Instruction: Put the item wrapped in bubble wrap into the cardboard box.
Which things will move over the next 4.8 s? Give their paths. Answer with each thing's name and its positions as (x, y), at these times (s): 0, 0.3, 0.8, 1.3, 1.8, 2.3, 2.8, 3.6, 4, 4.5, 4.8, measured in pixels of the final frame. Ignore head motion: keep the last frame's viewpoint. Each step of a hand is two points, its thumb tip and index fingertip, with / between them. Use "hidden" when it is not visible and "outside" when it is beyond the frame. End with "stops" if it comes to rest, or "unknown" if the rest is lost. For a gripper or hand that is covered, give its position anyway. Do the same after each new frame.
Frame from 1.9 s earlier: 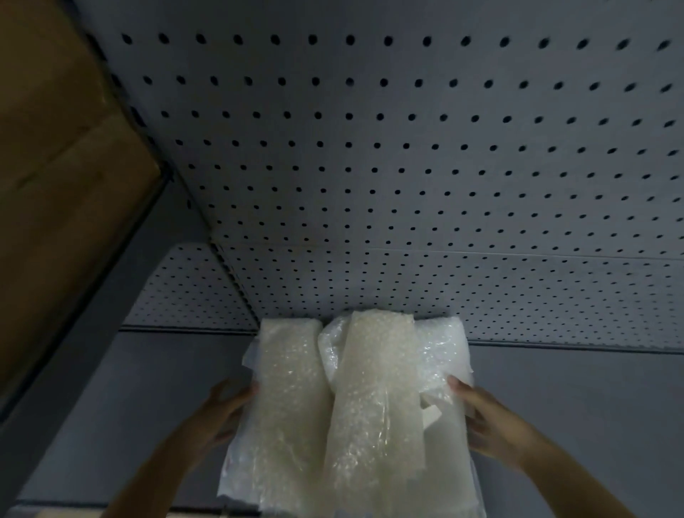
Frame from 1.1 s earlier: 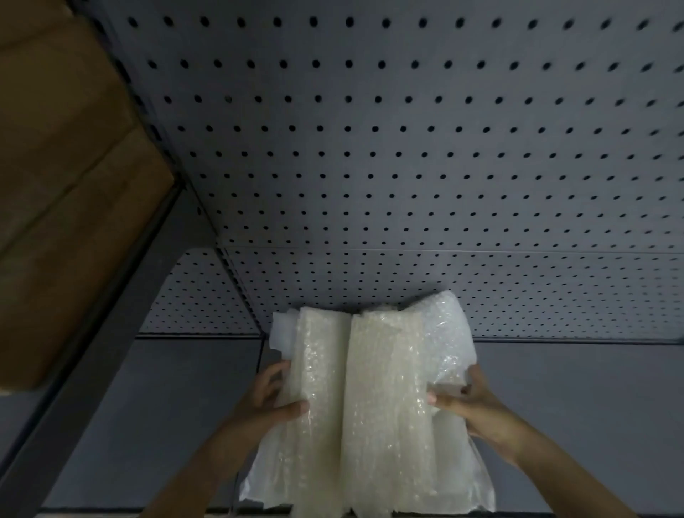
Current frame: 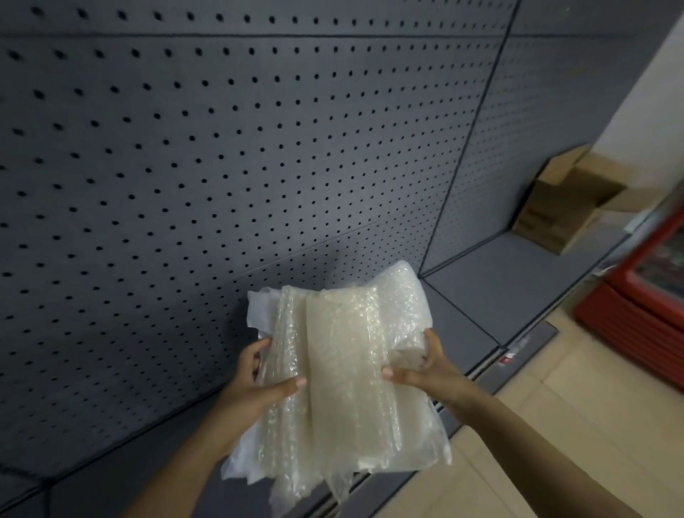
stack of white packing sheets: (340, 390) (421, 352) (501, 315) (552, 291) (579, 285) (569, 275) (543, 271) (534, 283) (531, 278) (526, 280) (523, 281)
cream bubble-wrapped item: (349, 379) (433, 342) (515, 305) (568, 282) (599, 272) (590, 262) (564, 255) (555, 261) (553, 257) (544, 257) (537, 255)
cream bubble-wrapped item: (289, 390) (392, 345) (493, 298) (552, 261) (591, 253) (587, 249) (558, 246) (558, 264) (557, 258) (549, 260) (546, 262)
clear bubble wrap sheet: (403, 304) (477, 282) (551, 263) (612, 255) (625, 250) (594, 236) (566, 228) (549, 217) stops
left hand: (304, 387)/(274, 336) (410, 335)/(366, 291) (496, 291)/(460, 256) (559, 261)/(525, 233) (594, 258)/(558, 235) (590, 244)/(546, 230) (560, 237)/(520, 228) (551, 247)/(512, 251) (548, 243)/(508, 247) (536, 246)/(493, 257) (527, 248)/(482, 261)
right hand: (379, 375)/(416, 321) (473, 337)/(489, 297) (562, 298)/(567, 276) (610, 271)/(627, 262) (640, 261)/(642, 255) (619, 246)/(612, 238) (580, 242)/(570, 241) (566, 236)/(537, 234) (562, 231)/(542, 224) (560, 234)/(544, 223) (559, 232)/(549, 216)

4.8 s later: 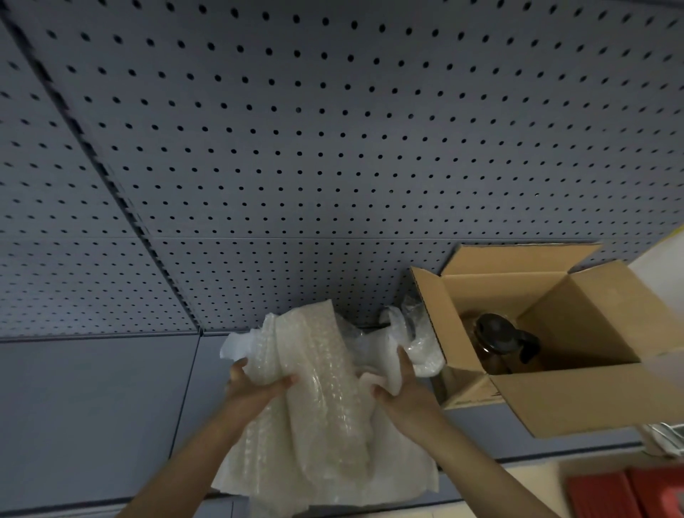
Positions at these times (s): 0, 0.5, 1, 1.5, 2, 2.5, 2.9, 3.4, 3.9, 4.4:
stack of white packing sheets: (326, 417) (322, 418) (330, 392) stops
cream bubble-wrapped item: (326, 395) (321, 389) (317, 391) (310, 383) (307, 345) (437, 335) (666, 348) (663, 305) (544, 354) (531, 359)
left hand: (297, 377)/(245, 357) (287, 373)/(252, 341) (294, 377)/(273, 344) (279, 359)/(261, 331) (320, 336)/(317, 300) (413, 325)/(414, 290) (577, 326)/(563, 292) (612, 347)/(526, 275) (524, 350)/(515, 318) (494, 355)/(495, 349)
right hand: (370, 381)/(400, 342) (370, 391)/(387, 357) (316, 365)/(334, 351) (308, 379)/(320, 345) (321, 322)/(327, 315) (433, 297)/(425, 306) (597, 306)/(595, 262) (637, 295)/(615, 269) (537, 340)/(519, 341) (534, 360)/(514, 354)

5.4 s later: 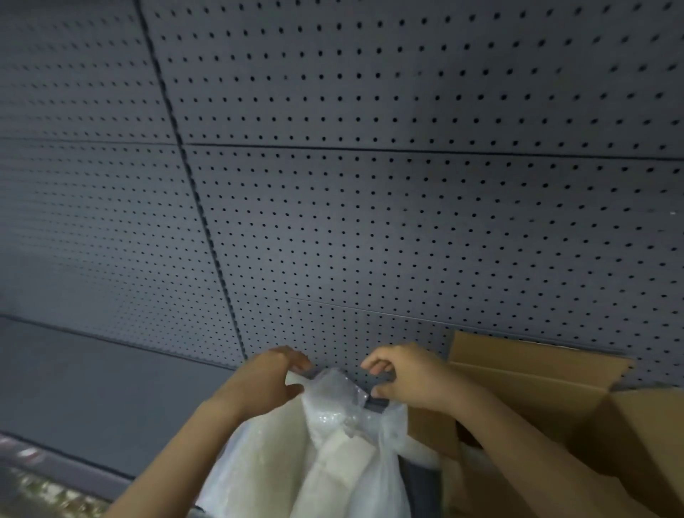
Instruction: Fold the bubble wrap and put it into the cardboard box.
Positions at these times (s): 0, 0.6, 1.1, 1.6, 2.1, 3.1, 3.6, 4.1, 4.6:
cream bubble-wrapped item: (269, 459) (269, 459) (269, 459) (269, 459) (227, 433) (245, 350) (457, 398) (578, 389) (540, 381)
left hand: (303, 386)/(313, 365) (220, 406)/(233, 383) (186, 405)/(210, 389) (164, 422)/(183, 407) (172, 396)/(188, 386) (235, 308)/(242, 310) (453, 361)/(453, 352) (565, 401)/(562, 364) (512, 381)/(512, 363)
right hand: (371, 389)/(360, 363) (285, 420)/(281, 394) (266, 420)/(245, 412) (265, 435)/(255, 429) (244, 414)/(228, 393) (273, 363)/(258, 333) (491, 427)/(481, 379) (590, 411)/(590, 381) (562, 408)/(547, 375)

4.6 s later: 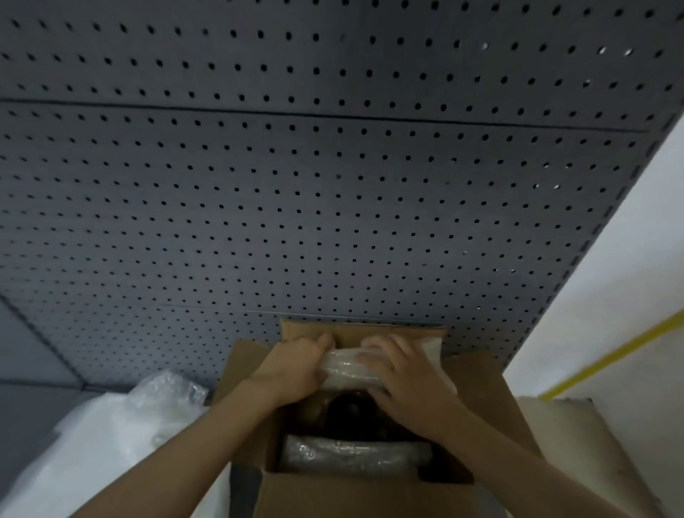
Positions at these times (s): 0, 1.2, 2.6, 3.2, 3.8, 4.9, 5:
cream bubble-wrapped item: (355, 366) (374, 386) (345, 390) (359, 394) (368, 408) stops
left hand: (328, 369)/(333, 350) (331, 367)/(341, 356) (347, 453)/(352, 443) (343, 403)/(351, 373) (346, 382)/(334, 391) (164, 447)/(171, 417) (128, 482)/(138, 441)
right hand: (368, 393)/(357, 361) (363, 455)/(352, 439) (379, 382)/(357, 355) (376, 384)/(370, 382) (365, 384)/(374, 399) (235, 458)/(259, 460) (197, 470)/(224, 467)

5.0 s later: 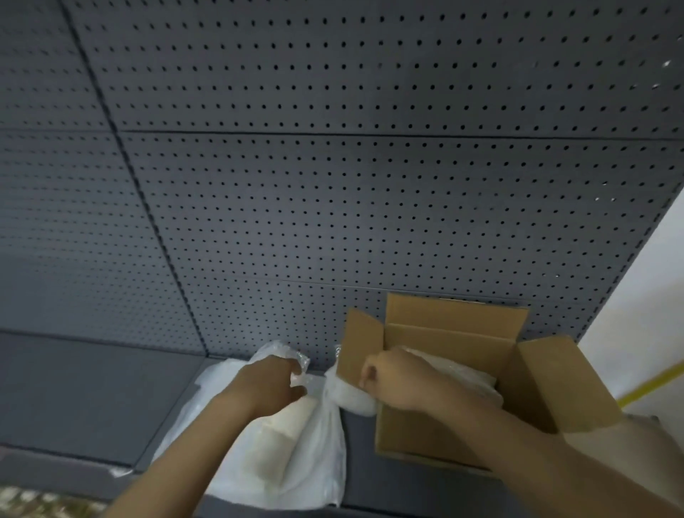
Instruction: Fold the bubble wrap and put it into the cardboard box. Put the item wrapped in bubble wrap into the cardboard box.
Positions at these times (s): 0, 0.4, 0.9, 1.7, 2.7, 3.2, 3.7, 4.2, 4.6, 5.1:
clear bubble wrap sheet: (347, 392) (347, 392) (347, 392) (254, 328) (242, 355) (241, 344) (244, 349) (241, 358) (233, 367) (222, 356)
left hand: (308, 387)/(303, 366) (220, 400)/(231, 382) (188, 414)/(207, 402) (184, 386)/(198, 376) (177, 349)/(207, 347) (205, 362)/(214, 356) (203, 386)/(221, 353) (200, 340)/(211, 360) (182, 315)/(207, 333) (209, 347)/(228, 342)
right hand: (362, 377)/(372, 383) (255, 406)/(262, 402) (261, 442)/(260, 436) (264, 337)/(276, 328) (281, 353)/(273, 352) (235, 340)/(258, 348) (230, 354)/(242, 350) (244, 357)/(239, 348) (259, 365)/(269, 364) (215, 340)/(240, 334)

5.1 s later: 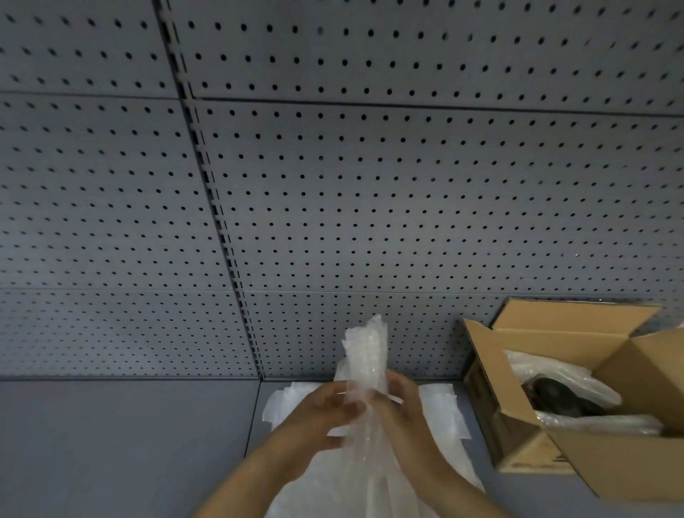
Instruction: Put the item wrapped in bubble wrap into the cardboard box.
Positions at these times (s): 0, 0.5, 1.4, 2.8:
clear bubble wrap sheet: (366, 406) (362, 410) (352, 413) (459, 410)
left hand: (371, 406)/(366, 386) (367, 399)/(364, 381) (326, 398)/(337, 397) (430, 393)/(427, 370)
right hand: (365, 391)/(376, 373) (375, 393)/(383, 388) (372, 415)/(393, 366) (491, 434)/(478, 380)

